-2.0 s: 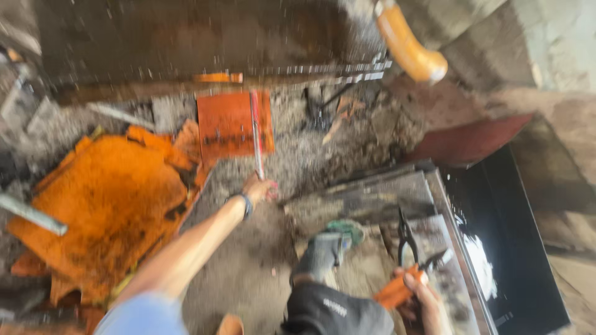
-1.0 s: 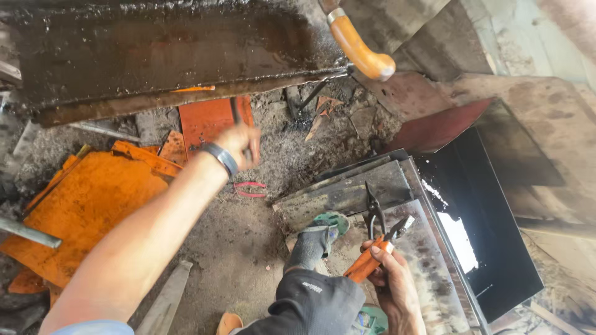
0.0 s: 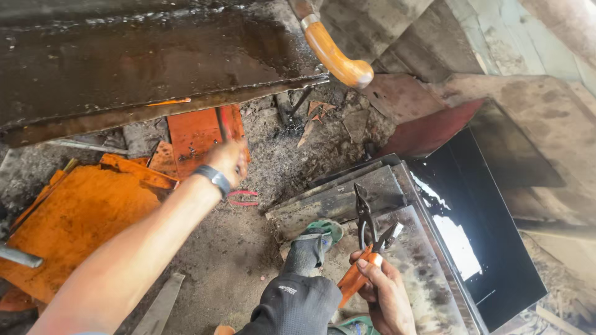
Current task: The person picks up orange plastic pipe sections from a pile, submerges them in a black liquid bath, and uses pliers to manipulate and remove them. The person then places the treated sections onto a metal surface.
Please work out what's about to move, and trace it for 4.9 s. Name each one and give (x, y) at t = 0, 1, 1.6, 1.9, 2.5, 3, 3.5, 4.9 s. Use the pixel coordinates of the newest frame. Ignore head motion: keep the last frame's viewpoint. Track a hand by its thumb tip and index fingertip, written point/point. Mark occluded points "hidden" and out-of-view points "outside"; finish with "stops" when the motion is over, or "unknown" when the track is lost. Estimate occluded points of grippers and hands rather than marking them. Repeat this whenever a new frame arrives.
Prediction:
orange-handled pliers: (370, 262) (363, 265) (361, 269) (364, 265) outside outside outside (19, 236)
black metal tongs: (364, 217) (359, 225) (358, 226) (368, 222) outside outside outside (163, 242)
long red metal bar: (224, 127) (219, 144) (225, 143) (218, 131) (249, 173) stops
left hand: (245, 146)/(240, 155) (237, 169)/(233, 174) (243, 164)/(241, 175) (237, 163)/(241, 176) outside/(421, 334) outside outside (32, 242)/(19, 250)
right hand: (362, 266)/(355, 261) (358, 262)/(351, 257) (354, 271)/(348, 266) (361, 261)/(355, 255) outside outside outside (198, 300)/(189, 297)

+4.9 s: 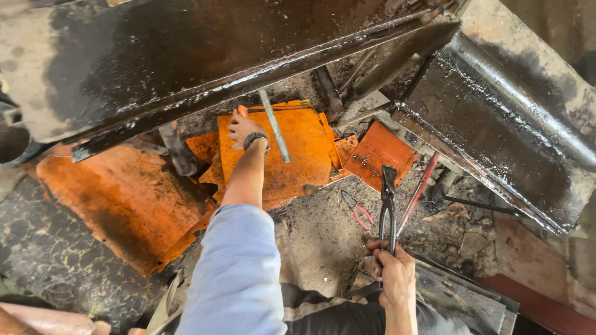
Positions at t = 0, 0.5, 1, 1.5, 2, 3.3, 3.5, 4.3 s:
orange-handled pliers: (242, 112) (243, 106) (245, 100) (246, 93) (232, 103) (369, 224) (391, 235) (377, 224)
black metal tongs: (388, 203) (384, 203) (384, 199) (380, 201) (377, 204) (396, 228) (414, 252) (400, 240)
machete with wooden handle: (509, 147) (509, 147) (509, 147) (509, 147) (509, 147) (509, 147) (509, 147) (535, 258)
left hand: (244, 121)/(233, 119) (243, 111)/(229, 103) (242, 107)/(228, 97) (244, 107)/(228, 101) (240, 110)/(233, 109) (389, 245)/(393, 240) (420, 247)/(421, 251) (410, 234)/(400, 230)
right hand: (379, 252)/(372, 246) (376, 252)/(370, 246) (377, 249)/(370, 243) (374, 250)/(368, 244) (372, 251)/(366, 245) (410, 290)/(422, 267) (486, 281)/(516, 271) (498, 324)/(522, 329)

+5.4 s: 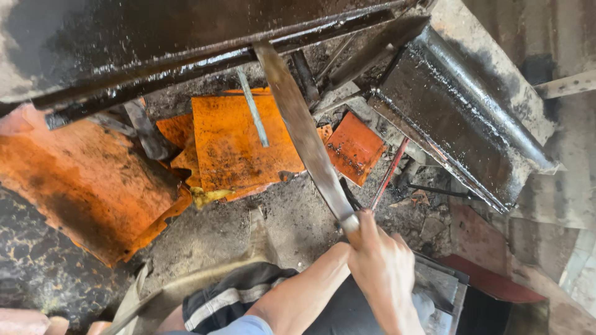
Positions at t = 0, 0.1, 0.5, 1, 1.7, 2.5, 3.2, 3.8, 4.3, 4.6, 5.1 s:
orange-handled pliers: hidden hidden hidden (339, 214) (326, 212) (349, 184) (291, 138) (284, 150) (359, 312) (294, 305) (215, 221)
black metal tongs: (349, 195) (354, 206) (375, 250) (362, 240) (343, 227) (369, 194) (371, 203) (362, 211) (395, 225) (389, 236) (364, 229)
machete with wooden handle: (317, 160) (304, 130) (296, 136) (335, 164) (524, 190) (510, 154) stops
flattened orange plastic sheet with dark stain: hidden hidden hidden (248, 70) (248, 70) (248, 70) (248, 70) (249, 98) (357, 232) (288, 247) (198, 177)
left hand: (371, 217)/(373, 217) (366, 216)/(371, 215) (353, 208)/(363, 205) (356, 210)/(357, 205) (348, 219)/(348, 218) (372, 195)/(358, 182) (310, 145)/(288, 131) (307, 167)/(292, 159) outside (316, 327)/(298, 330) (228, 239)/(225, 244)
right hand: (355, 237)/(367, 230) (337, 199)/(349, 193) (322, 189)/(325, 177) (359, 231)/(375, 218) (500, 224)/(502, 228) (374, 251)/(390, 200) (368, 243)/(367, 238) (364, 250)/(360, 244) (380, 245)/(386, 241) (373, 257)/(376, 253) (354, 259)/(356, 252)

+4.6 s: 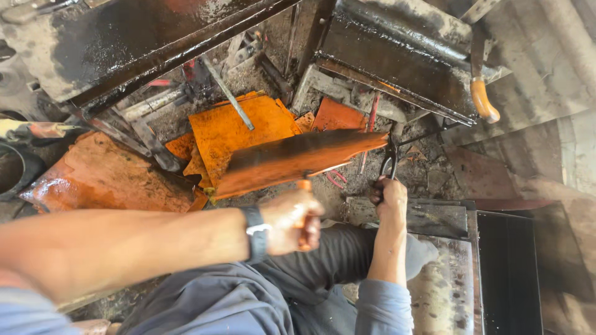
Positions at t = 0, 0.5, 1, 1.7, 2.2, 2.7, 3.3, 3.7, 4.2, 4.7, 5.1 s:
orange-handled pliers: (305, 197) (241, 181) (248, 168) (230, 176) (242, 184) (254, 188) (296, 215) (390, 276) (388, 270) (387, 266) (420, 289)
black metal tongs: (390, 160) (367, 160) (366, 160) (299, 171) (287, 157) (296, 162) (382, 237) (412, 316) (400, 304) (389, 294) (412, 288)
flattened orange plastic sheet with dark stain: (293, 161) (220, 150) (240, 119) (221, 129) (235, 133) (240, 138) (240, 138) hidden hidden hidden hidden
left hand: (325, 211)/(311, 213) (255, 194)/(253, 197) (258, 178)/(252, 175) (242, 187)/(239, 186) (251, 197)/(250, 195) (254, 199)/(252, 205) (292, 229)/(292, 226) (381, 279)/(381, 275) (381, 287)/(380, 283) (392, 276)/(391, 272) (425, 293)/(417, 290)
right hand: (380, 182)/(382, 178) (363, 187)/(364, 181) (364, 188)/(363, 183) (305, 185)/(307, 189) (287, 167)/(286, 170) (296, 178)/(292, 178) (357, 265)/(357, 259) (398, 313)/(405, 310) (385, 275)/(384, 276) (391, 322)/(393, 325) (358, 290)/(357, 291)

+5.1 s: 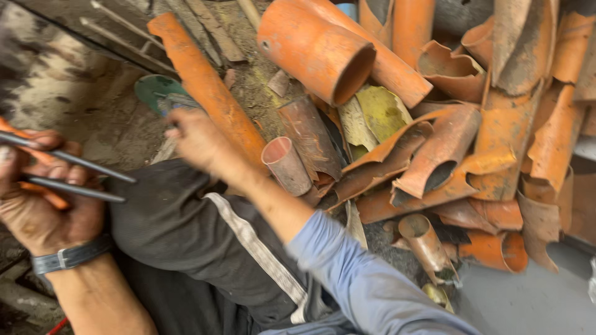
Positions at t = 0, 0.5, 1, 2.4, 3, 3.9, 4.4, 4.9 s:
orange-handled pliers: (23, 163) outside outside hidden hidden outside outside outside
black metal tongs: (51, 170) outside outside (80, 232) (134, 176) outside outside outside
long split orange pipe section: (210, 91) (225, 89) (270, 87) (279, 115) (283, 129) outside outside outside
left hand: (13, 156)/(33, 153) outside outside (61, 131)/(70, 123) (91, 123)/(95, 121) outside outside outside
right hand: (169, 132)/(171, 122) (207, 79)/(189, 64) (289, 98)/(278, 88) (291, 129)/(296, 126) (294, 160)/(293, 154) outside outside outside

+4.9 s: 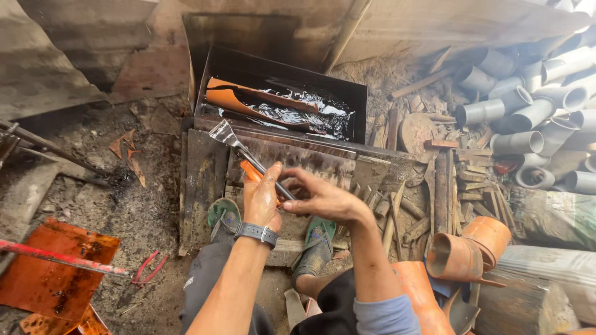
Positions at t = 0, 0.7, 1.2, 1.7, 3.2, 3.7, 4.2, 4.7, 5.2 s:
orange-handled pliers: (251, 171) (255, 162) (264, 160) (266, 157) stops
black metal tongs: (251, 160) (295, 141) (313, 136) (311, 145) (316, 151) stops
left hand: (276, 164)/(267, 166) (269, 163)/(269, 164) (277, 154)/(279, 161) stops
right hand: (287, 202)/(280, 171) (298, 165)/(294, 168) (320, 145)/(314, 157) (322, 149)/(317, 159) (323, 153)/(317, 162) stops

